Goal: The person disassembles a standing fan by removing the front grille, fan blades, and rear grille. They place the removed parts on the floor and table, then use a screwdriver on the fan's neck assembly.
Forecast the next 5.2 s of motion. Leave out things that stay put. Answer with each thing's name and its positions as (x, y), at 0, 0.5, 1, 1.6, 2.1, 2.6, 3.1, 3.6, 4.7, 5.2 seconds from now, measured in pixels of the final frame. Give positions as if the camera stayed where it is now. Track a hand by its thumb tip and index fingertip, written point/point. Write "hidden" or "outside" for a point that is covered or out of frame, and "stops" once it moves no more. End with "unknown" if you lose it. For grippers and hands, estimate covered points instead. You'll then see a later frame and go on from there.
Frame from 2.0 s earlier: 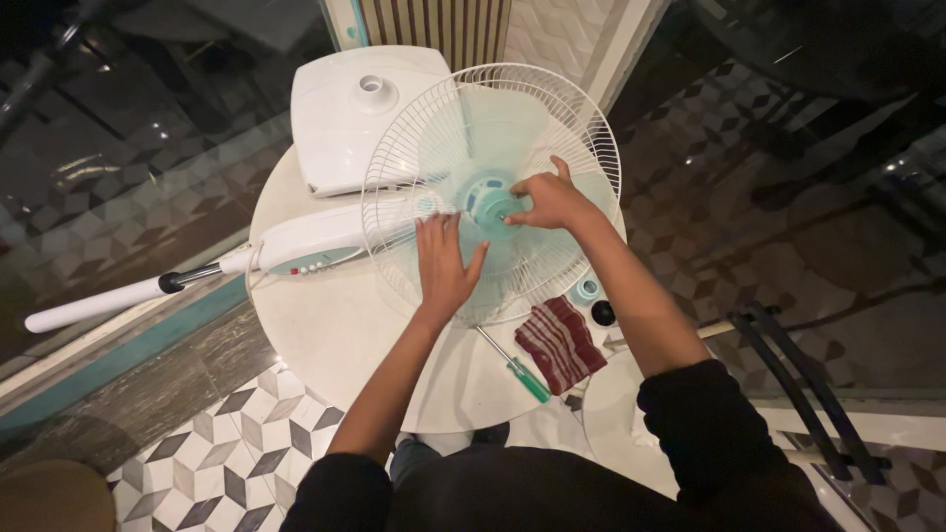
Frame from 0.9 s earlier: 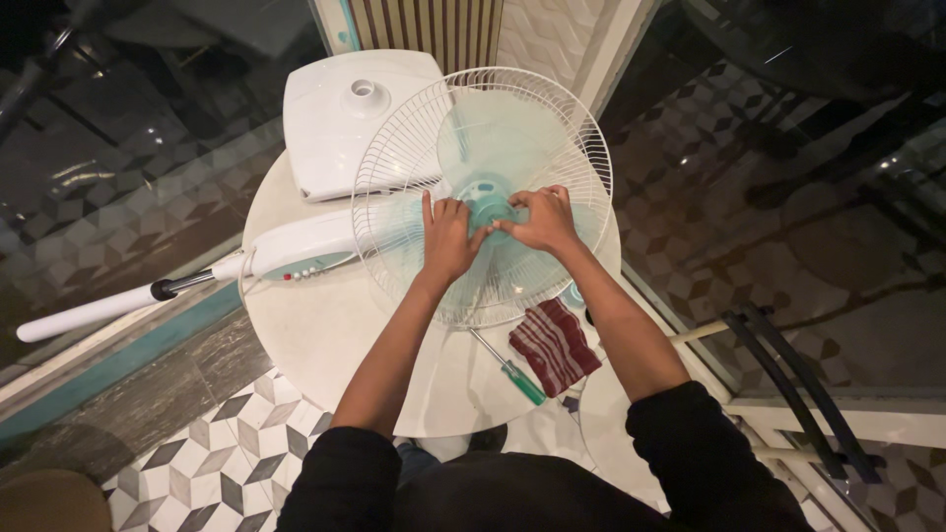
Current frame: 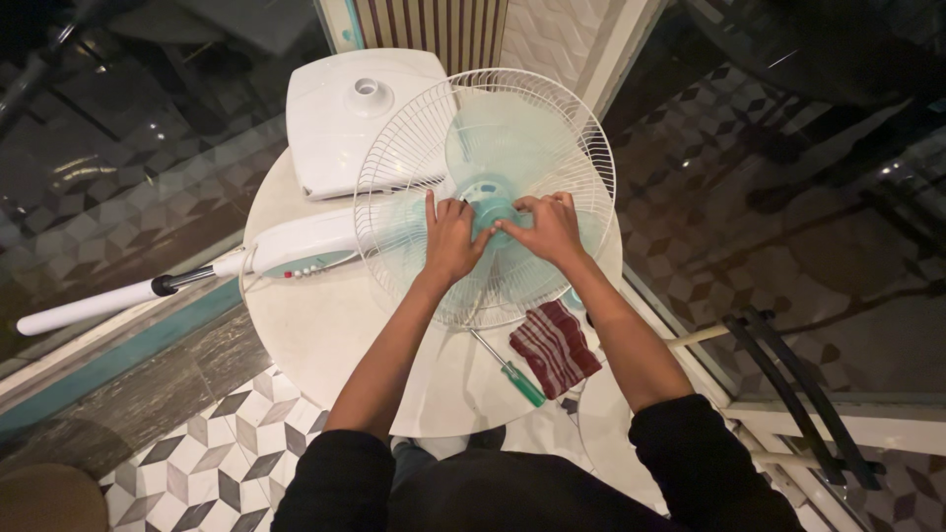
translucent teal fan blade: (492, 214) (493, 214) (495, 214) (496, 216) (493, 218) (466, 247) (421, 270) (376, 307) (432, 372) (501, 410)
left hand: (493, 231)/(471, 209) (492, 233)/(473, 210) (492, 235)/(473, 218) (499, 240)/(480, 230) (487, 232)/(473, 226) (448, 244)/(437, 248) (402, 266)/(391, 268) (357, 307)/(350, 310) (411, 365)/(401, 365) (490, 410)/(480, 404)
right hand: (498, 227)/(518, 210) (501, 230)/(518, 211) (505, 231)/(519, 212) (514, 233)/(526, 211) (512, 226)/(524, 204) (541, 211)/(540, 192) (514, 244)/(514, 225) (476, 290)/(476, 271) (553, 406)/(547, 397) (617, 463)/(610, 449)

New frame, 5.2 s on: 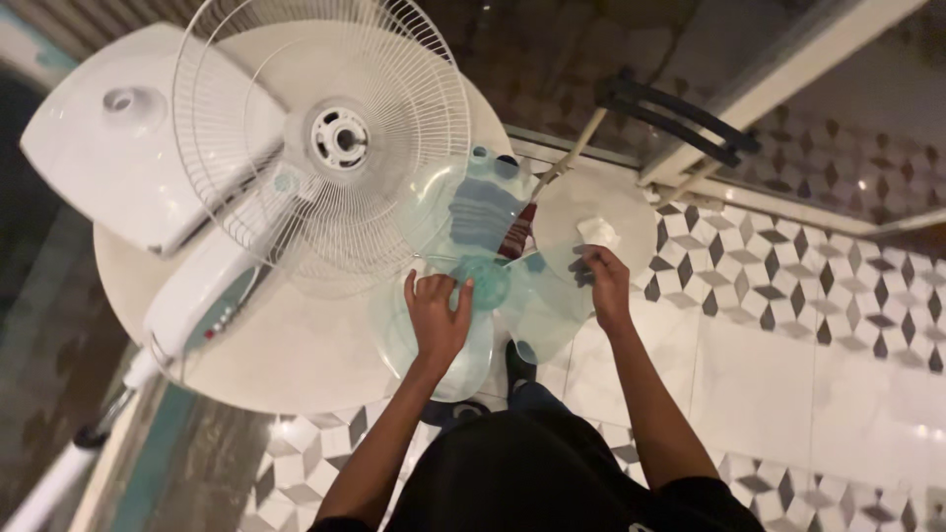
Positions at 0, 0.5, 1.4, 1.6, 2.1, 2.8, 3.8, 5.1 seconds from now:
translucent teal fan blade: (479, 282) (448, 322) (369, 353) (359, 343) (347, 327) (345, 326) (316, 313) (316, 313)
left hand: (469, 284)/(458, 286) (442, 330)/(438, 337) (355, 364)/(352, 367) (340, 352)/(339, 357) (317, 332)/(317, 334) (357, 280)/(320, 260) (401, 207)/(369, 179) (356, 180)/(321, 141)
right hand: (589, 259)/(578, 253) (514, 233)/(510, 231) (452, 282)/(431, 272) (448, 282)/(424, 267) (437, 284)/(415, 264) (425, 243)/(415, 219) (435, 188)/(426, 166) (383, 141)/(382, 100)

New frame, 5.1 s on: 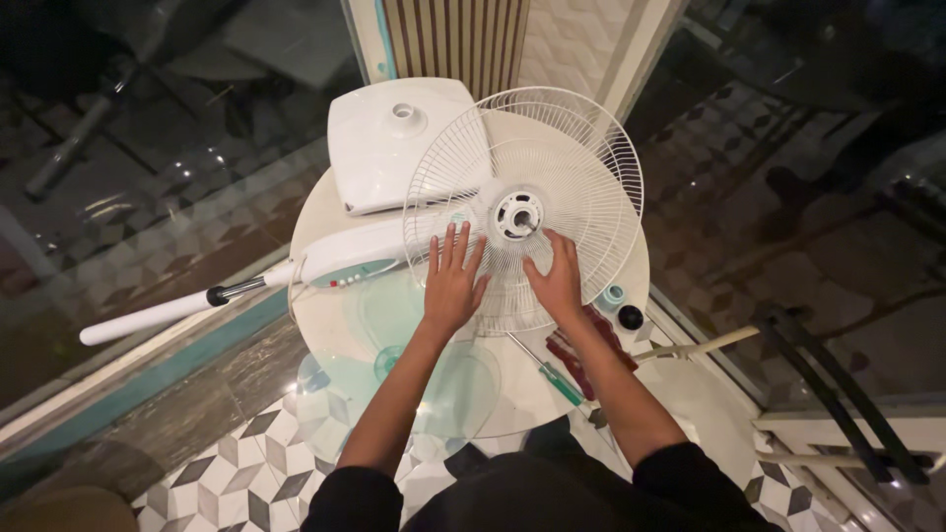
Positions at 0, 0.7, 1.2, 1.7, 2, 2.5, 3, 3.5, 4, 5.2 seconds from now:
left hand: (487, 277)/(481, 236) (486, 248)/(488, 200) (492, 256)/(483, 190) (493, 262)/(490, 193) stops
right hand: (527, 259)/(546, 230) (506, 227)/(526, 190) (504, 224)/(518, 189) (505, 228)/(509, 192) (506, 229)/(505, 196) (515, 225)/(500, 196) (508, 225)/(507, 190) (509, 226)/(512, 190) (506, 224)/(513, 187) (515, 223)/(504, 190)

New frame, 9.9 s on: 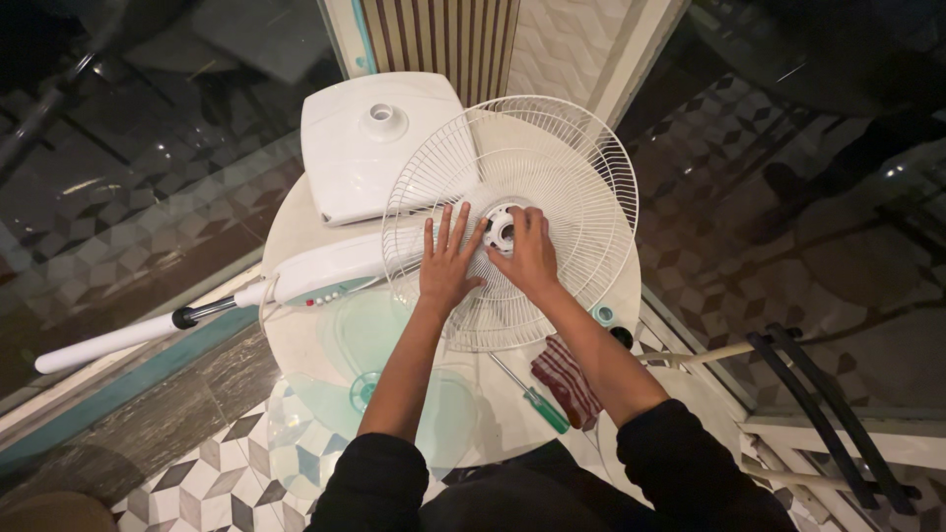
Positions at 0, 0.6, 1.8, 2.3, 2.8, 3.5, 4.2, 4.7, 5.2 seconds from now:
right hand: (493, 252)/(512, 213) (499, 252)/(509, 216) (498, 257)/(510, 216) (498, 253)/(512, 217) (501, 253)/(511, 216) (511, 254)/(501, 218) (511, 255)/(507, 216) (514, 248)/(498, 218) (507, 258)/(508, 220)

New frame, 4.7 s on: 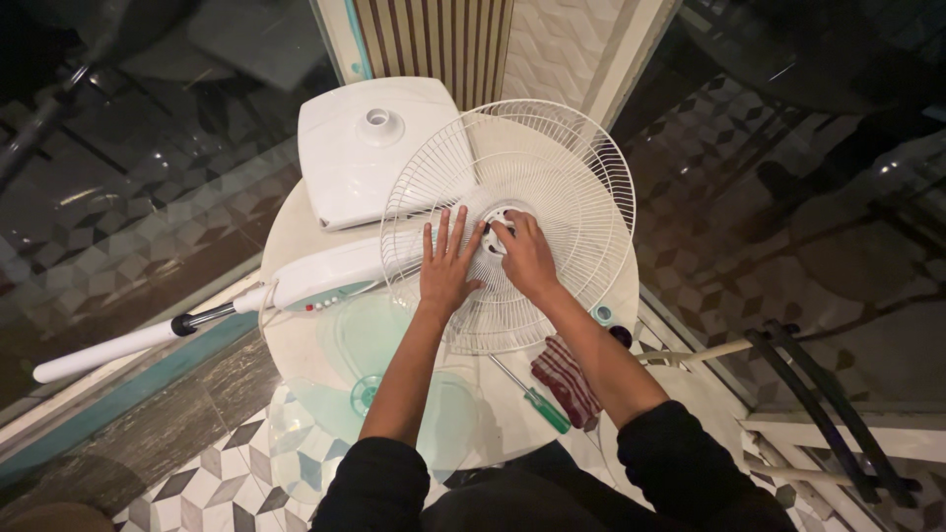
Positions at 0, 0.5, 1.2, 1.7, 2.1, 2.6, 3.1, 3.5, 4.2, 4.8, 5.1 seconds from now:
right hand: (509, 249)/(492, 219) (502, 259)/(503, 221) (503, 259)/(501, 222) (509, 245)/(494, 222) (506, 255)/(499, 220) (512, 251)/(496, 220) (508, 258)/(497, 222) (510, 252)/(495, 222) (502, 258)/(509, 223) (514, 254)/(498, 224) (500, 257)/(516, 220)

